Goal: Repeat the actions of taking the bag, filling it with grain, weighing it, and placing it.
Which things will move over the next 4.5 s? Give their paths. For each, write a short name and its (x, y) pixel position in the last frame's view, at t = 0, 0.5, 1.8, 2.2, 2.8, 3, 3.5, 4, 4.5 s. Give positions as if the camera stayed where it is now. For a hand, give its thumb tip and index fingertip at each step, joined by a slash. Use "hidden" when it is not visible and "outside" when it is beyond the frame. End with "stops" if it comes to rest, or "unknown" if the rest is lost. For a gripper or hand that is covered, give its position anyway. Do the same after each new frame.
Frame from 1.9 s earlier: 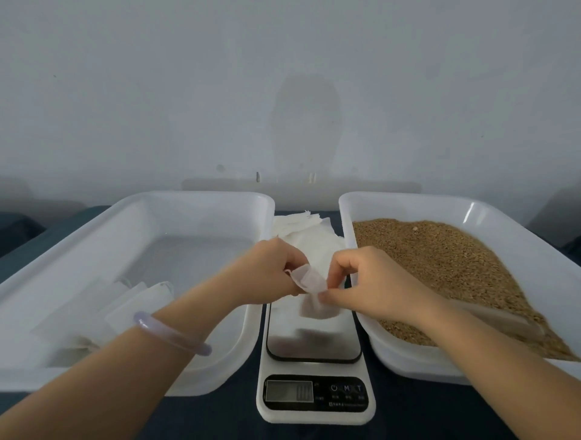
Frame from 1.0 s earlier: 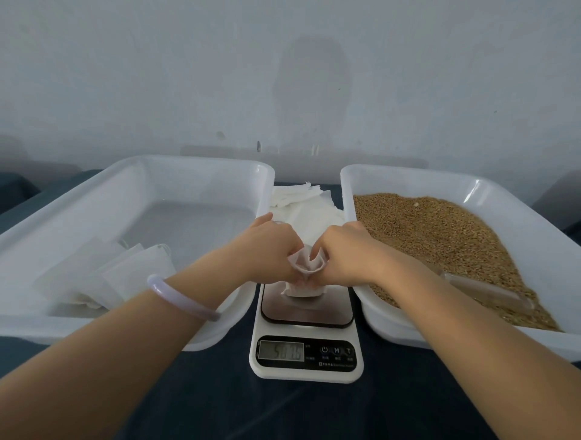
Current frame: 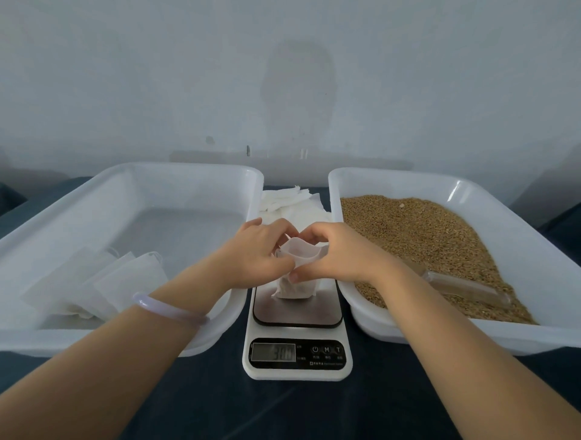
white drawstring filter bag: (299, 268) (297, 268) (298, 260) (296, 258) (233, 212) (283, 229) (332, 210) (409, 219) (409, 229)
left hand: (294, 256)/(303, 234) (294, 257)/(304, 235) (306, 270)/(291, 257) (292, 256)/(272, 264) (234, 215)/(221, 221) (283, 232)/(272, 240) (299, 200)/(290, 208) (298, 212)/(282, 212) (296, 212)/(281, 211)
right hand: (286, 279)/(288, 246) (285, 279)/(289, 247) (292, 257)/(307, 257) (288, 236)/(299, 232) (291, 231)/(298, 224) (282, 253)/(288, 210) (314, 218)/(324, 195) (396, 250)/(404, 216) (403, 262)/(406, 215)

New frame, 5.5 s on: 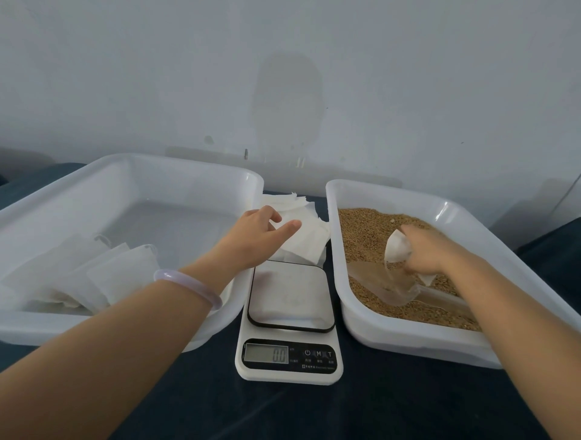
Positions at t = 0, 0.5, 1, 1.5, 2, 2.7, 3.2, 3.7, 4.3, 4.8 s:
white drawstring filter bag: (401, 251) (399, 238) (317, 213) (309, 224) (292, 266) (291, 275) (296, 274) (298, 274) (298, 262) (205, 216)
left hand: (296, 218)/(281, 219) (298, 220)/(283, 219) (322, 258)/(296, 252) (309, 243)/(297, 241) (295, 260)/(279, 262) (300, 262)/(296, 248) (296, 251)/(298, 238) (295, 250)/(297, 239) (304, 261)/(278, 259) (210, 210)/(201, 205)
right hand: (401, 274)/(397, 236) (370, 240)/(381, 217) (288, 217)/(313, 194) (317, 219)/(320, 225) (290, 266)/(305, 264) (291, 272)/(295, 255) (289, 271)/(294, 244) (288, 271)/(293, 245) (287, 246)/(300, 247) (291, 235)/(298, 230)

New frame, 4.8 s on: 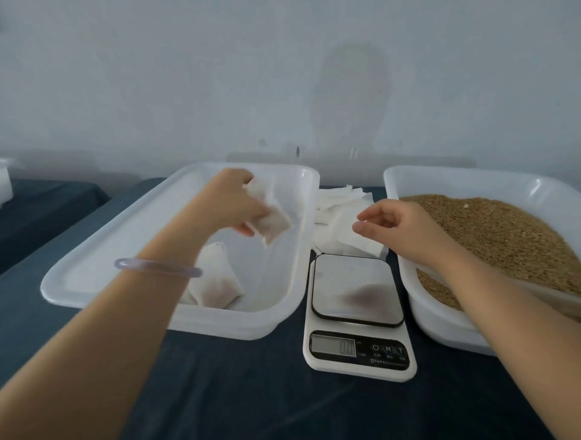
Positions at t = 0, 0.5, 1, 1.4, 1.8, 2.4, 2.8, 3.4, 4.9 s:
white drawstring filter bag: (268, 211) (229, 279) (227, 266) stops
white drawstring filter bag: (356, 230) (356, 230) (366, 219) (371, 210) (367, 208) (369, 204) (366, 214) (381, 210) (370, 204)
left hand: (270, 207)/(261, 204) (239, 236)/(240, 228) (354, 248)/(363, 236) (353, 213)/(356, 203) (340, 208)/(350, 200) (365, 202)/(348, 218) (378, 222)/(351, 219) (388, 256)/(366, 196) (383, 248)/(383, 209)
right hand: (350, 226)/(357, 221) (356, 217)/(358, 223) (383, 195)/(377, 204) (388, 191)/(382, 197) (374, 195)/(381, 177) (370, 206)/(379, 172) (374, 204)/(389, 233) (378, 193)/(374, 222) (371, 222)/(359, 191)

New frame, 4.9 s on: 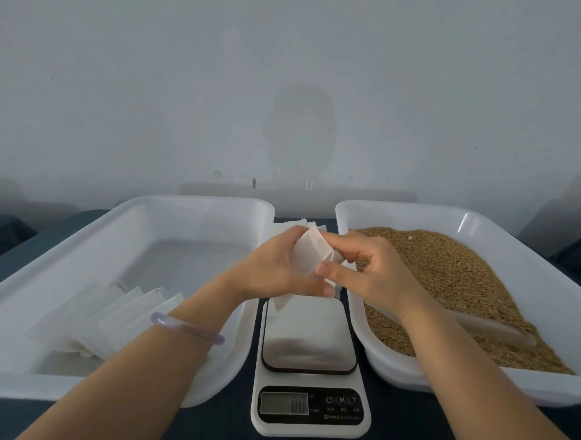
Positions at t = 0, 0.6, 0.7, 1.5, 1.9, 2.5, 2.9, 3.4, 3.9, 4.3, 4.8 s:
white drawstring filter bag: (307, 260) (310, 270) (311, 271) (311, 275) (311, 275) (311, 276) (393, 274) (420, 286) (425, 285) (417, 279) (398, 268)
clear plastic scoop: (459, 322) (438, 315) (437, 315) (428, 312) (443, 331) (469, 316) (516, 270) (533, 262) (513, 241) (500, 225) (456, 296)
left hand: (331, 292)/(331, 249) (338, 293)/(327, 267) (338, 291)/(328, 267) (334, 290)/(329, 268) (335, 289)/(327, 272) (336, 294)/(327, 273) (425, 301)/(413, 262) (456, 305)/(428, 271) (467, 298)/(425, 273) (456, 287)/(416, 264) (418, 279)/(401, 253)
right hand: (317, 267)/(306, 233) (441, 322)/(435, 299) (449, 339)/(444, 325) (432, 330)/(436, 331) (463, 357)/(445, 337) (487, 326)/(474, 308) (528, 286)/(514, 262) (557, 270)/(533, 241) (530, 231)/(505, 212) (525, 221)/(502, 201) (461, 320)/(450, 293)

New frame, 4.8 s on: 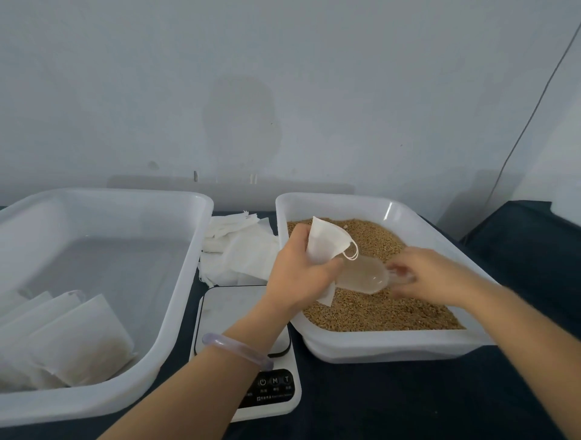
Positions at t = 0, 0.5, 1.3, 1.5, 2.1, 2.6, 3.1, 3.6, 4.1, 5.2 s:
white drawstring filter bag: (325, 252) (326, 253) (340, 265) (339, 266) (336, 264) (336, 265) (337, 266) (335, 265) (322, 264) (245, 242)
clear plastic scoop: (376, 275) (383, 294) (407, 213) (400, 210) (402, 224) (404, 229) (397, 216) (401, 232) (369, 294) (338, 299)
left hand: (341, 261)/(328, 239) (339, 264)/(327, 242) (368, 266)/(342, 256) (369, 265)/(344, 253) (362, 261)/(342, 253) (365, 262)/(342, 253) (366, 265)/(344, 249) (363, 260)/(341, 254) (324, 242)/(333, 247) (258, 221)/(261, 225)
right hand: (381, 296)/(374, 273) (393, 301)/(377, 284) (434, 203)/(417, 185) (430, 199)/(406, 185) (420, 228)/(403, 207) (426, 235)/(412, 212) (418, 213)/(404, 192) (419, 241)/(405, 217) (377, 304)/(374, 292) (258, 240)/(256, 242)

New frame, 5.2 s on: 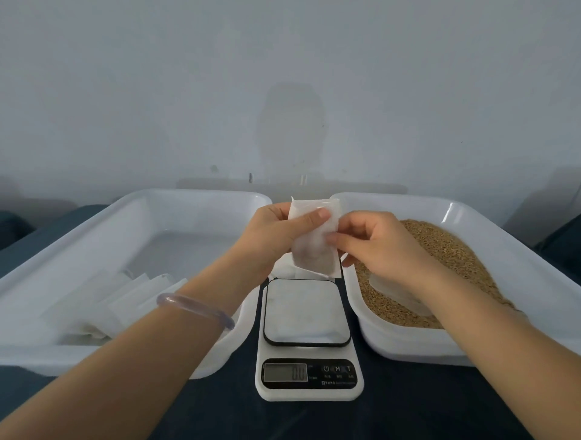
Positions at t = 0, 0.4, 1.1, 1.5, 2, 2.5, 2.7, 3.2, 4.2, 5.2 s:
white drawstring filter bag: (314, 237) (325, 231) (307, 226) (320, 218) (347, 222) (390, 234) (400, 242) (405, 254) (358, 227) (309, 267)
clear plastic scoop: (404, 295) (404, 295) (438, 298) (423, 288) (435, 299) (498, 219) (513, 208) (503, 214) (455, 250) (481, 312)
left hand: (329, 217)/(329, 221) (328, 272)/(330, 256) (317, 262)/(333, 252) (334, 256)/(344, 231) (367, 257)/(365, 233) (388, 262)/(387, 237) (391, 261)/(391, 234) (391, 267)/(392, 248) (374, 251)/(366, 237) (311, 275)/(302, 267)
right hand: (325, 236)/(323, 237) (337, 232)/(328, 233) (450, 302)/(438, 286) (444, 306)/(444, 291) (463, 310)/(450, 288) (543, 226)/(518, 202) (563, 204)/(533, 184) (535, 202)/(517, 180) (474, 269)/(462, 255) (306, 259)/(316, 256)

